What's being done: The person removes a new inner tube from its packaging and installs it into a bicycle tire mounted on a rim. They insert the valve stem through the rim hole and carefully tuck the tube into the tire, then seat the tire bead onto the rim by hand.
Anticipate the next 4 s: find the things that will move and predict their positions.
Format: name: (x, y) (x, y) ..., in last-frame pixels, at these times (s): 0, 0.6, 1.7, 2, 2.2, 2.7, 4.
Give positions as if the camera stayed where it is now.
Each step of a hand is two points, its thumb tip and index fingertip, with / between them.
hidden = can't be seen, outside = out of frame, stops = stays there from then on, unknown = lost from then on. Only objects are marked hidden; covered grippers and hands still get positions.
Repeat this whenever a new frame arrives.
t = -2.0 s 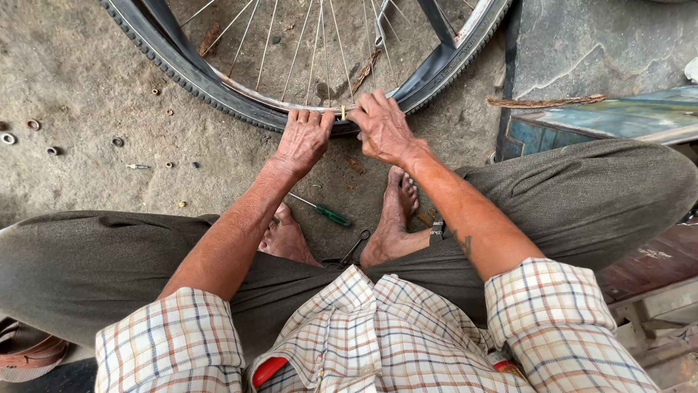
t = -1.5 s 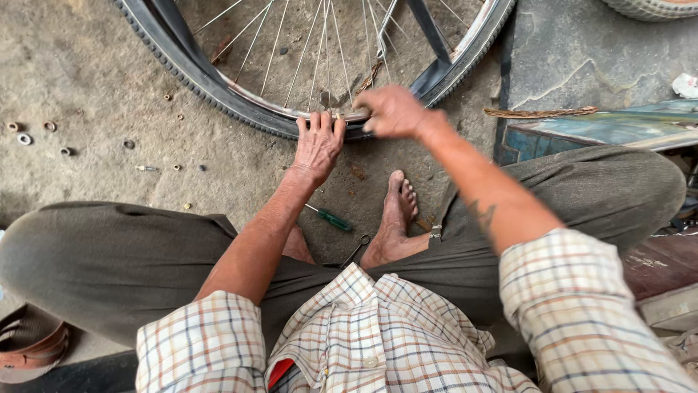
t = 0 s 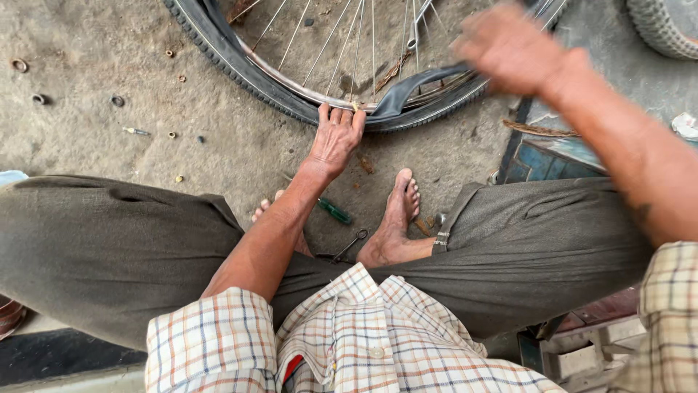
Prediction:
spoked bicycle wheel with tire: (360, 44) (350, 42) (347, 24) (350, 25) (351, 22) (359, 21) (353, 20)
black rubber inner tube: (436, 74) (477, 69) (453, 83) (460, 81) (463, 78) (479, 65) (491, 65)
left hand: (351, 127)/(356, 116) (345, 130)/(354, 114) (308, 119)/(316, 104) (316, 121)/(323, 105) (315, 119)/(322, 104) (319, 119)/(336, 95) (334, 138)/(344, 109)
right hand: (483, 76)/(455, 53) (427, 102)/(416, 112) (352, 101)/(339, 95) (364, 105)/(349, 90) (350, 108)/(340, 91) (367, 99)/(366, 86) (385, 137)/(377, 122)

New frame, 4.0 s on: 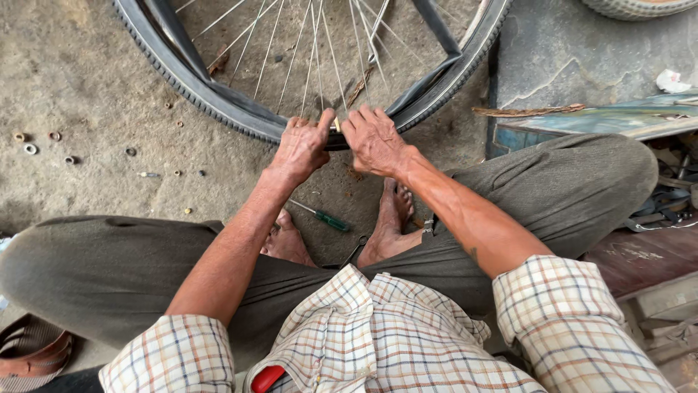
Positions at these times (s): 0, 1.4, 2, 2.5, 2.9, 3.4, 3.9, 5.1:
spoked bicycle wheel with tire: (314, 49) (319, 52) outside outside outside outside (320, 5) (311, 63)
black rubber inner tube: (445, 61) (437, 66) (450, 39) (424, 7) outside (403, 14) (480, 15) (475, 51)
left hand: (320, 154)/(323, 126) (331, 161)/(330, 134) (342, 144)/(342, 118) outside (362, 15)/outside (383, 54)/(374, 22) (361, 148)/(355, 115) (337, 162)/(339, 141)
right hand: (363, 144)/(353, 131) (382, 137)/(369, 127) (353, 131)/(362, 122) unknown

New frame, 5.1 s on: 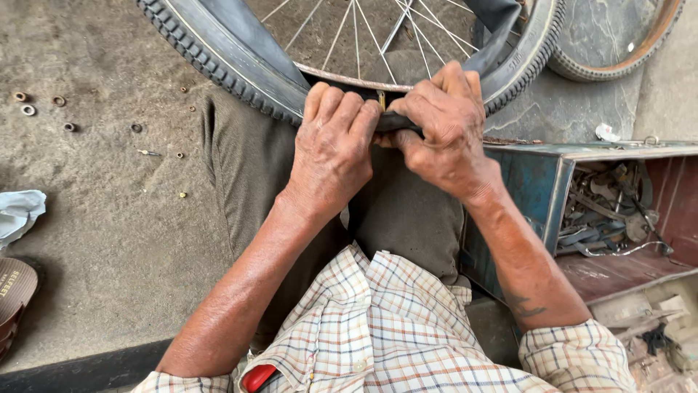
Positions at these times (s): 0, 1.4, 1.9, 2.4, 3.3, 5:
spoked bicycle wheel with tire: (360, 44) outside outside outside (319, 24) hidden
black rubber inner tube: (493, 46) (493, 3) outside (417, 15) (408, 46) hidden
left hand: (365, 134)/(375, 111) (351, 106)/(337, 71) (341, 37)/(333, 10) (318, 90)/(312, 73) (312, 102)/(318, 56) unknown
right hand: (389, 134)/(393, 116) (371, 133)/(380, 62) (347, 52)/(372, 9) (329, 91)/(338, 59) (325, 72)/(326, 81) (184, 138)/(189, 138)

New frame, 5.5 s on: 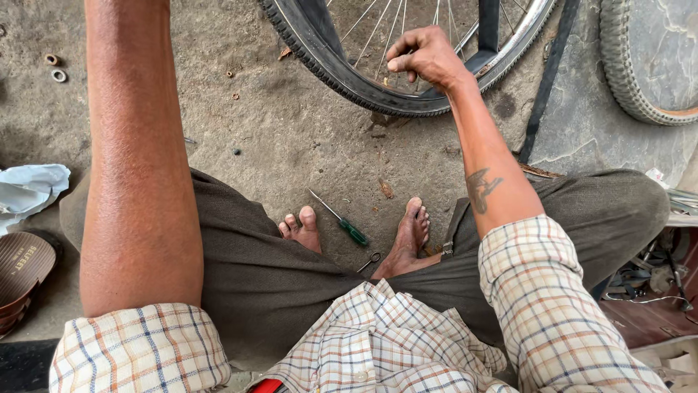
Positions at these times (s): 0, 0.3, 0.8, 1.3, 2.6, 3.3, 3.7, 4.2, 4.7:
black rubber inner tube: hidden (488, 53) (486, 53) (471, 60) stops
small metal valve nut: (388, 62) (382, 75) (376, 75) (360, 73) stops
right hand: (386, 66)/(387, 62) (382, 78)/(380, 69) (377, 76)/(374, 70) (363, 74)/(355, 70) (361, 76)/(352, 68) (363, 76)/(348, 47) stops

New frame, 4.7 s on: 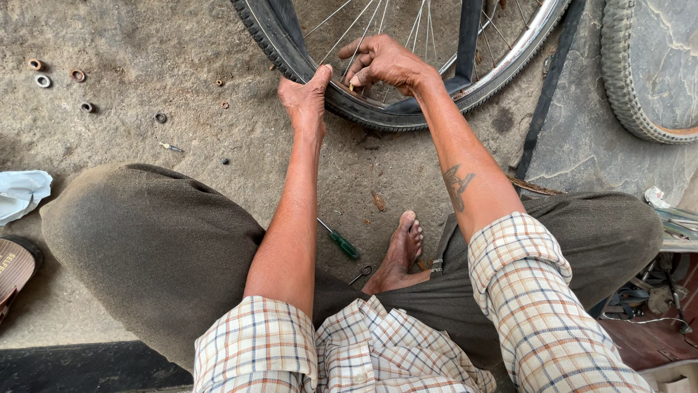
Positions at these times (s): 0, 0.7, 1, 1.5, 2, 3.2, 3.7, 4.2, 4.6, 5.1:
spoked bicycle wheel with tire: (397, 44) (398, 46) (396, 46) (395, 43) (394, 43) (388, 36) (382, 27) (383, 31) (381, 22) (370, 25)
black rubber inner tube: (462, 74) (462, 76) (461, 75) (461, 77) (461, 79) (494, 63) (333, 66) (329, 57) (351, 83) (301, 68)
left hand: (330, 55)/(310, 52) (330, 56)/(312, 53) (330, 55)/(312, 52) (330, 54)/(310, 51) (328, 56)/(306, 47) (391, 126)/(380, 140) unknown
right hand: (355, 83)/(342, 53) (354, 86)/(342, 51) (347, 84)/(340, 65) (348, 63)/(346, 57) (366, 75)/(372, 51) (407, 103)/(406, 95) (390, 112)/(398, 100) (392, 107)/(394, 100) (403, 106)/(404, 97) (402, 97)/(402, 104)

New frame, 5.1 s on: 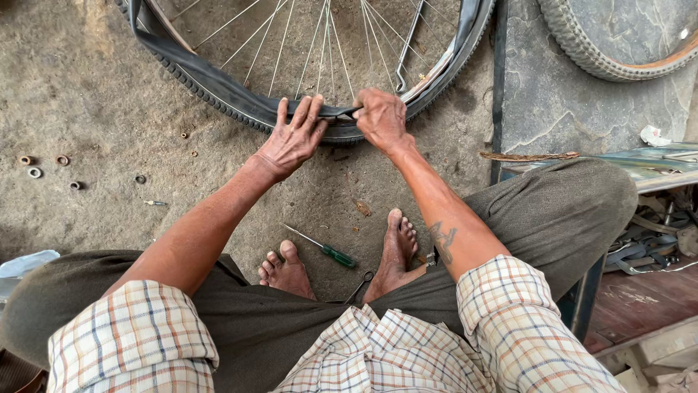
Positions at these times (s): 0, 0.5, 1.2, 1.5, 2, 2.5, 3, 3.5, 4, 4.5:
spoked bicycle wheel with tire: (308, 48) (306, 47) (308, 37) (305, 30) (312, 31) (324, 33) (322, 34) (314, 38) (312, 37) (317, 45)
black rubber inner tube: (256, 103) (254, 98) (237, 81) (284, 62) (297, 99) (311, 103) (302, 94) (312, 112) (315, 121) (313, 128)
left hand: (307, 133)/(321, 117) (300, 140)/(310, 120) (310, 115)/(311, 94) (328, 70)/(329, 65) (273, 82)/(260, 75) (271, 88)/(271, 84) (285, 124)/(296, 101) (281, 133)/(287, 114) (282, 132)/(291, 108) (286, 136)/(291, 126)
right hand: (358, 105)/(359, 111) (339, 116)/(343, 114) (380, 111)/(374, 103) (377, 115)/(380, 103) (350, 122)/(353, 104) (346, 116)/(348, 114) (357, 113)/(355, 108) (340, 124)/(338, 121) (340, 130)/(336, 122) (335, 141)/(334, 135)

